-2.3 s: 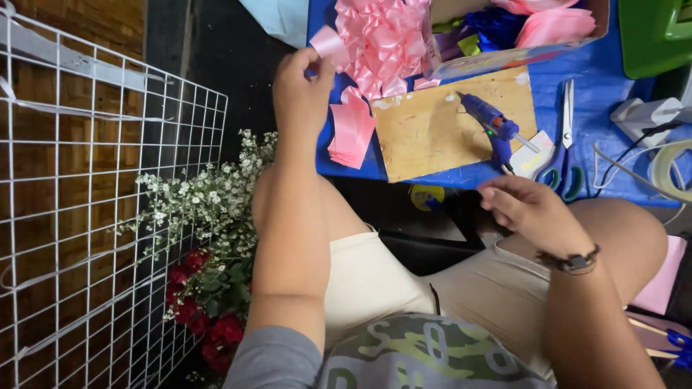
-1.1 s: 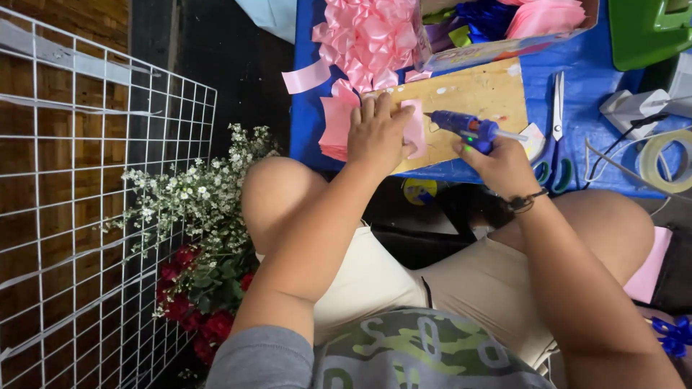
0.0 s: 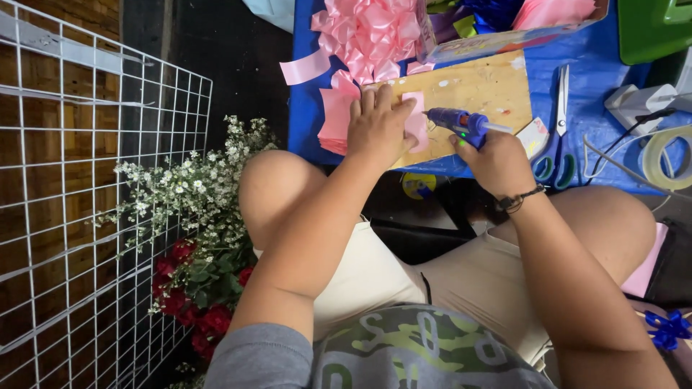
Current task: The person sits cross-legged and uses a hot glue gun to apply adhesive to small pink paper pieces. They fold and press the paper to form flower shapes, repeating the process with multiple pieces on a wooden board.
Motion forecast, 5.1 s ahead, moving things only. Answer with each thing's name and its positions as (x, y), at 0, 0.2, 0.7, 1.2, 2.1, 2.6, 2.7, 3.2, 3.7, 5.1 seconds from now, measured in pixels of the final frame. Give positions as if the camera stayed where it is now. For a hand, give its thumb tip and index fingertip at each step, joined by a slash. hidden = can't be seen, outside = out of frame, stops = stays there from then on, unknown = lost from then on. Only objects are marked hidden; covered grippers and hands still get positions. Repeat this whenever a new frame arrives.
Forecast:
blue hot glue gun: (460, 123) (460, 127) (461, 142) (497, 109) (490, 107) stops
pink ribbon piece: (415, 121) (415, 121) (415, 121) (416, 121) (408, 142) (416, 141) (418, 140) (412, 143) (412, 143) (427, 143)
left hand: (414, 141)/(412, 103) (415, 141)/(412, 103) (415, 140)/(412, 103) (396, 111)/(399, 100) (419, 121)/(427, 115) (409, 135)/(416, 130) (412, 134)/(418, 131) (406, 133)/(415, 135) (406, 132)/(415, 134) (424, 137)/(421, 132)
right hand: (450, 144)/(476, 154) (452, 146)/(477, 158) (456, 160)/(477, 165) (489, 130)/(498, 125) (468, 166)/(462, 163) (438, 136)/(435, 129) (437, 139)/(438, 130) (429, 147)/(429, 147) (432, 153)/(429, 152) (443, 156)/(434, 152)

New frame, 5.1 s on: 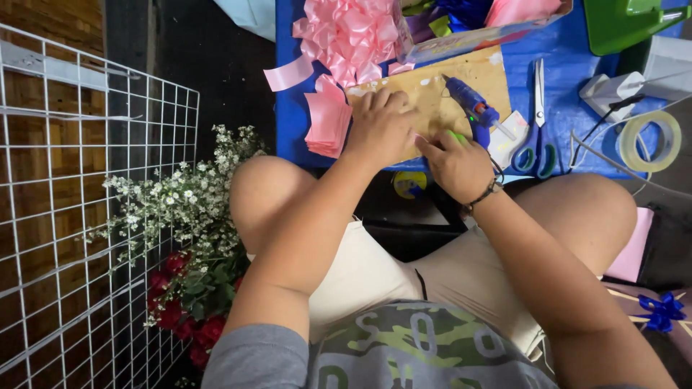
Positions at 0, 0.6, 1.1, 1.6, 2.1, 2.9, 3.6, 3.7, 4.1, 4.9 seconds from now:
pink ribbon piece: (414, 138) (418, 114) (425, 110) (428, 108) (432, 107) (432, 95) (447, 98) (450, 100) (462, 110) (448, 123)
left hand: (411, 133)/(408, 128) (411, 111)/(405, 77) (425, 113)/(422, 70) (433, 113)/(430, 69) (431, 113)/(428, 72) (427, 110)/(422, 74) (439, 113)/(432, 76) (443, 115)/(434, 78) (447, 119)/(444, 75) (446, 141)/(447, 133)
right hand: (431, 150)/(422, 147) (432, 146)/(431, 128) (440, 128)/(448, 128) (436, 124)/(449, 122) (440, 123)/(448, 127) (461, 131)/(461, 123) (450, 118)/(454, 126) (451, 118)/(454, 123) (454, 119)/(456, 118) (468, 110)/(477, 101)

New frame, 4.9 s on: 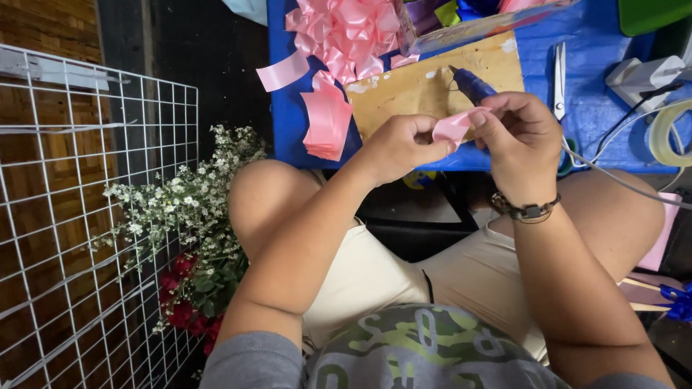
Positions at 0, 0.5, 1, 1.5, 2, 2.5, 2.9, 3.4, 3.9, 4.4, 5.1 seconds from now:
pink ribbon piece: (454, 126) (445, 121) (442, 118) (448, 125) (447, 128) (446, 126) (444, 120) (443, 108) (444, 113) (380, 128) hidden
pink ribbon piece: (282, 71) (282, 71) (282, 71) (282, 71) (282, 71) (282, 71) (282, 71) (282, 71) (282, 71) (283, 73) (375, 121)
left hand: (451, 147)/(453, 137) (444, 138)/(439, 146) (443, 133)/(437, 145) (448, 139)/(452, 131) (455, 140)/(447, 138) (449, 139)/(430, 151) (441, 138)/(434, 140) (434, 122)/(432, 118) (388, 80)/(387, 72) (255, 89)/(269, 92) (374, 99)/(374, 117)
right hand: (475, 112)/(486, 102) (468, 124)/(466, 117) (464, 132)/(453, 128) (473, 130)/(467, 115) (463, 123)/(455, 130) (458, 126)/(454, 135) (472, 116)/(465, 121) (474, 120)/(461, 110) (465, 118)/(459, 121) (396, 119)/(406, 139) (465, 176)/(480, 194)

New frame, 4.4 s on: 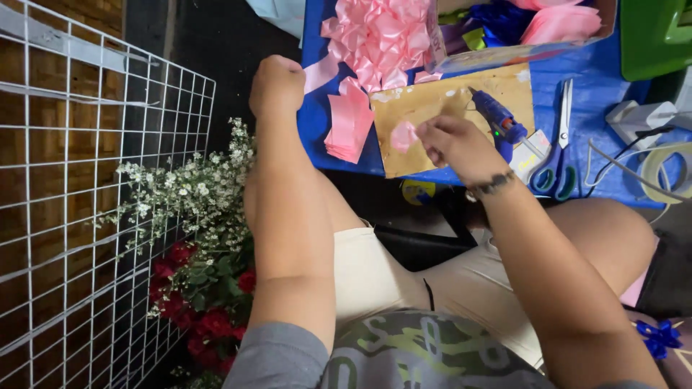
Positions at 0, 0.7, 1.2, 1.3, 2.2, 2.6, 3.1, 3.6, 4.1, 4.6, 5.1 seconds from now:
blue hot glue gun: (496, 116) (496, 116) (499, 117) (497, 120) (466, 122) (464, 120) (464, 127) (464, 139) (497, 142) (498, 114) (499, 117)
pink ribbon piece: (317, 73) (400, 128) (426, 122) (423, 122) (421, 122) (422, 122) (422, 122) (422, 123) (421, 122) (427, 129) (406, 121)
left hand: (286, 85)/(299, 90) (401, 107)/(399, 124) (414, 103)/(418, 100) (417, 130)/(415, 113) (416, 140)/(415, 109) (416, 142)/(415, 109) (417, 141)/(415, 107) (417, 139)/(416, 106) (416, 144)/(416, 107) (409, 112)/(415, 106) (413, 97)/(423, 92)
right hand: (419, 128)/(426, 147) (476, 189)/(488, 208) (480, 137)/(493, 128) (481, 137)/(501, 125) (451, 134)/(475, 131) (446, 130)/(467, 125) (447, 139)/(471, 145) (448, 148)/(470, 149) (475, 159)/(494, 164) (484, 131)/(506, 127) (498, 177)/(534, 178)

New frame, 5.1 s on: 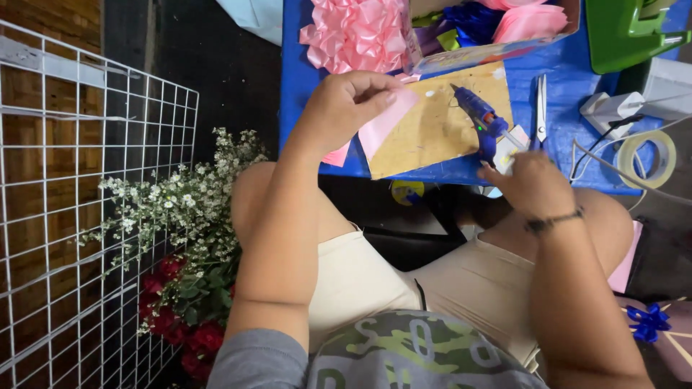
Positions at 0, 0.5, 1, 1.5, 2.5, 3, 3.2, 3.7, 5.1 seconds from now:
pink ribbon piece: (386, 121) (412, 148) (412, 146) (408, 147) (414, 149) (416, 149) (425, 144) (430, 121) (450, 124)
left hand: (392, 97)/(401, 91) (427, 142)/(426, 126) (406, 136)/(409, 138) (405, 136)/(410, 139) (412, 139)/(408, 145) (413, 136)/(407, 143) (420, 136)/(419, 138) (430, 117)/(432, 94) (455, 132)/(459, 92)
right hand: (481, 172)/(516, 171) (436, 139)/(430, 135) (429, 147)/(435, 145) (427, 151)/(427, 154) (431, 157)/(424, 152) (432, 161)/(425, 151) (447, 165)/(435, 147) (449, 164)/(455, 147) (457, 143)/(464, 144)

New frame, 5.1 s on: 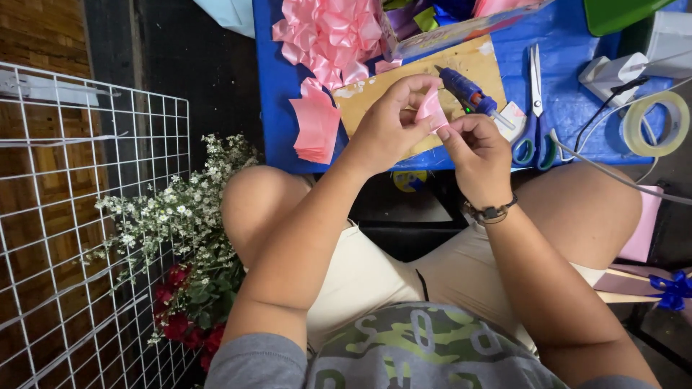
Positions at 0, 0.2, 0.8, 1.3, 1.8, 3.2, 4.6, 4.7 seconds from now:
pink ribbon piece: (431, 110) (435, 110) (431, 105) (445, 103) (451, 110) (442, 130) (452, 124) (452, 124)
left hand: (436, 119)/(437, 76) (438, 121)/(439, 77) (431, 123)/(428, 82) (439, 126)/(437, 81) (440, 126)/(445, 85) (442, 143)/(446, 141) (449, 142)/(444, 143) (450, 142)/(445, 143)
right hand: (442, 129)/(450, 129) (445, 130)/(450, 139) (450, 134)/(450, 120) (451, 130)/(456, 127) (452, 129)/(460, 128) (462, 132)/(455, 131) (463, 122)/(453, 128) (465, 122)/(453, 129)

